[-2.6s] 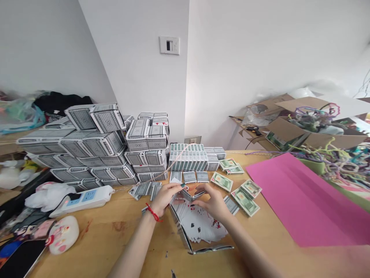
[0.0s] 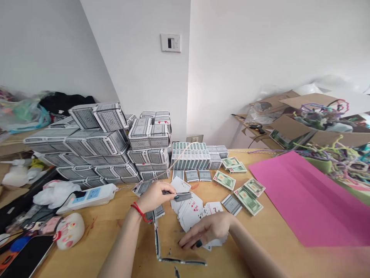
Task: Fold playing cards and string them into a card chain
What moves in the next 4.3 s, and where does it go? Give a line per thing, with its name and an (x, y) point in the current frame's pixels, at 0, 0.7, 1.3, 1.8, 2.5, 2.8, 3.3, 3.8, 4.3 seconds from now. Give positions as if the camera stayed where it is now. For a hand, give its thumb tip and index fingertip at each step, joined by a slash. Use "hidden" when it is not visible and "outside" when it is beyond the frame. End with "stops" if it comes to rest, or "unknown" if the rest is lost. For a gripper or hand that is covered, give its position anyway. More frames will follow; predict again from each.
chain of folded playing cards: (158, 247) (174, 241) (175, 239) (176, 239) (185, 224) (185, 224) (184, 227) (184, 230) (184, 232)
pile of face-up playing cards: (202, 216) (234, 228) stops
black-suit playing card: hidden (206, 189) (210, 190) (215, 186) (204, 190) (204, 189) (201, 190) (199, 191) (198, 193)
left hand: (176, 196)/(177, 198) (182, 196)/(183, 199) (185, 194)/(189, 193) (182, 193)/(185, 192) (176, 190)/(179, 192) (176, 190)/(180, 191) (176, 190)/(180, 191) stops
right hand: (199, 250)/(183, 246) (207, 199)/(206, 183) (212, 185)/(208, 185) (220, 175)/(217, 179) (208, 186)/(203, 189) (209, 186)/(204, 188) (209, 190)/(201, 187) (213, 195)/(199, 189) (212, 194)/(199, 192)

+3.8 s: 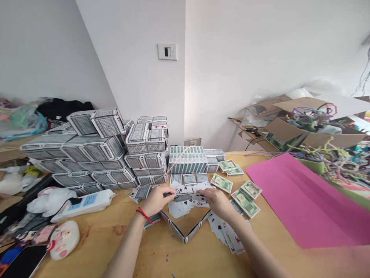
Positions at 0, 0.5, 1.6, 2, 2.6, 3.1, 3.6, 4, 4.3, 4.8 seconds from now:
chain of folded playing cards: (182, 235) (182, 237) (183, 243) (185, 246) (186, 247) (187, 234) (190, 241) (193, 242) (193, 240) (192, 245)
black-suit playing card: (196, 195) (196, 197) (195, 200) (193, 201) (193, 198) (191, 198) (193, 203) stops
left hand: (175, 196)/(178, 196) (176, 195)/(180, 196) (183, 204)/(186, 200) (186, 210)/(189, 203) (184, 201)/(188, 201) (180, 197)/(184, 197) (184, 200)/(189, 201) (186, 201)/(190, 205) stops
right hand: (210, 198)/(197, 193) (209, 198)/(197, 195) (199, 199)/(196, 201) (199, 200)/(197, 200) (202, 196)/(203, 200) (203, 199)/(198, 201) (200, 214)/(193, 202) (197, 204)/(203, 213) (198, 203)/(205, 211) (203, 210)/(200, 213)

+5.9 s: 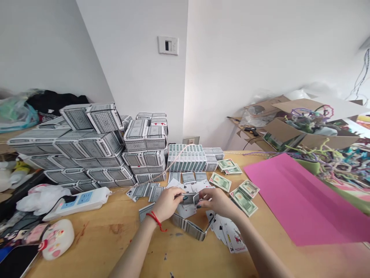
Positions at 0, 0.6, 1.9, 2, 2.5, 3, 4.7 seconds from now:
chain of folded playing cards: (191, 229) (189, 230) (185, 253) (185, 254) (179, 258) (173, 264) (165, 265)
folded patterned playing card: (201, 176) (200, 178) (201, 191) (200, 191) (198, 191) (192, 195) (189, 202)
left hand: (182, 197)/(189, 196) (184, 199)/(189, 196) (185, 207)/(186, 192) (185, 207)/(188, 186) (180, 199)/(186, 193) (180, 193)/(184, 191) (178, 209)/(181, 195)
right hand: (200, 202)/(199, 201) (198, 179)/(202, 175) (202, 196)/(201, 192) (202, 195)/(202, 194) (201, 194)/(203, 196) (196, 199)/(196, 201) (191, 211)/(186, 194)

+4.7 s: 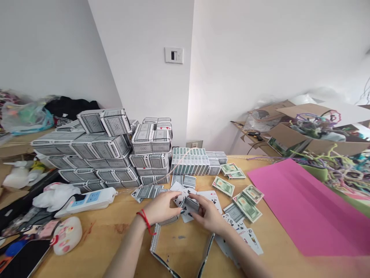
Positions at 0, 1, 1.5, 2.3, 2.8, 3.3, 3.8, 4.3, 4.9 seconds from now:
chain of folded playing cards: (168, 266) (184, 244) (169, 209) (180, 237) (176, 255) stops
folded patterned playing card: (192, 205) (197, 202) (199, 200) hidden hidden hidden hidden hidden hidden
black-suit playing card: hidden hidden hidden (214, 200) (210, 189) (201, 190) (198, 196) stops
left hand: (181, 211)/(184, 198) (180, 198)/(185, 195) (195, 239)/(193, 245) (174, 196)/(179, 187) (171, 209)/(172, 191) (175, 196)/(182, 194) (174, 194)/(180, 190) stops
right hand: (194, 214)/(189, 196) (200, 213)/(196, 193) (203, 205)/(199, 186) (215, 193)/(216, 194) (219, 186)/(217, 187) (206, 193)/(208, 196) (206, 195)/(201, 194) stops

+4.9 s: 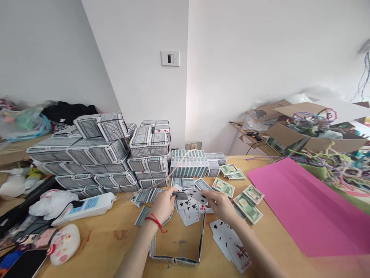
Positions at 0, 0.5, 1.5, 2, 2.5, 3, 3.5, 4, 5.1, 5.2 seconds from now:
chain of folded playing cards: (176, 260) (178, 261) (177, 261) (179, 264) (179, 265) (180, 269) (178, 268) (180, 269) (189, 275) (192, 271)
black-suit playing card: (196, 198) (191, 202) (189, 198) (188, 200) (189, 202) (189, 203) (188, 207) (191, 204) hidden hidden
left hand: (173, 197)/(179, 194) (176, 199)/(181, 196) (177, 202)/(181, 200) (178, 201)/(180, 200) (181, 202)/(182, 204) (181, 201)/(183, 205) (181, 201)/(185, 205) (183, 202)/(187, 209) (175, 201)/(180, 197) (174, 203)/(180, 197)
right hand: (209, 197)/(200, 194) (208, 205)/(196, 199) (209, 204)/(195, 198) (203, 203)/(193, 200) (197, 204)/(194, 203) (197, 206)/(199, 213) (193, 216)/(194, 207) (194, 203)/(198, 211) (205, 230)/(208, 239) (207, 217)/(207, 221)

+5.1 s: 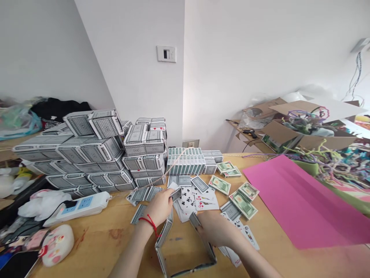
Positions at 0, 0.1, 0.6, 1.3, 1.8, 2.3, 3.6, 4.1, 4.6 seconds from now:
chain of folded playing cards: (185, 271) (188, 267) (183, 272) (181, 271) (179, 271) (177, 270) (178, 262) stops
left hand: (171, 199)/(176, 195) (171, 201)/(176, 195) (177, 202)/(184, 195) (177, 199)/(180, 198) (178, 199)/(181, 199) (178, 200)/(182, 202) (181, 204)/(184, 207) (180, 205)/(185, 208) (181, 208)/(185, 212)
right hand: (201, 227)/(204, 236) (203, 215)/(203, 219) (197, 207)/(195, 208) (196, 208)/(195, 211) (196, 209)/(193, 210) (196, 211)/(192, 210) (196, 212)/(188, 213) (194, 216)/(187, 212) (193, 217)/(190, 218)

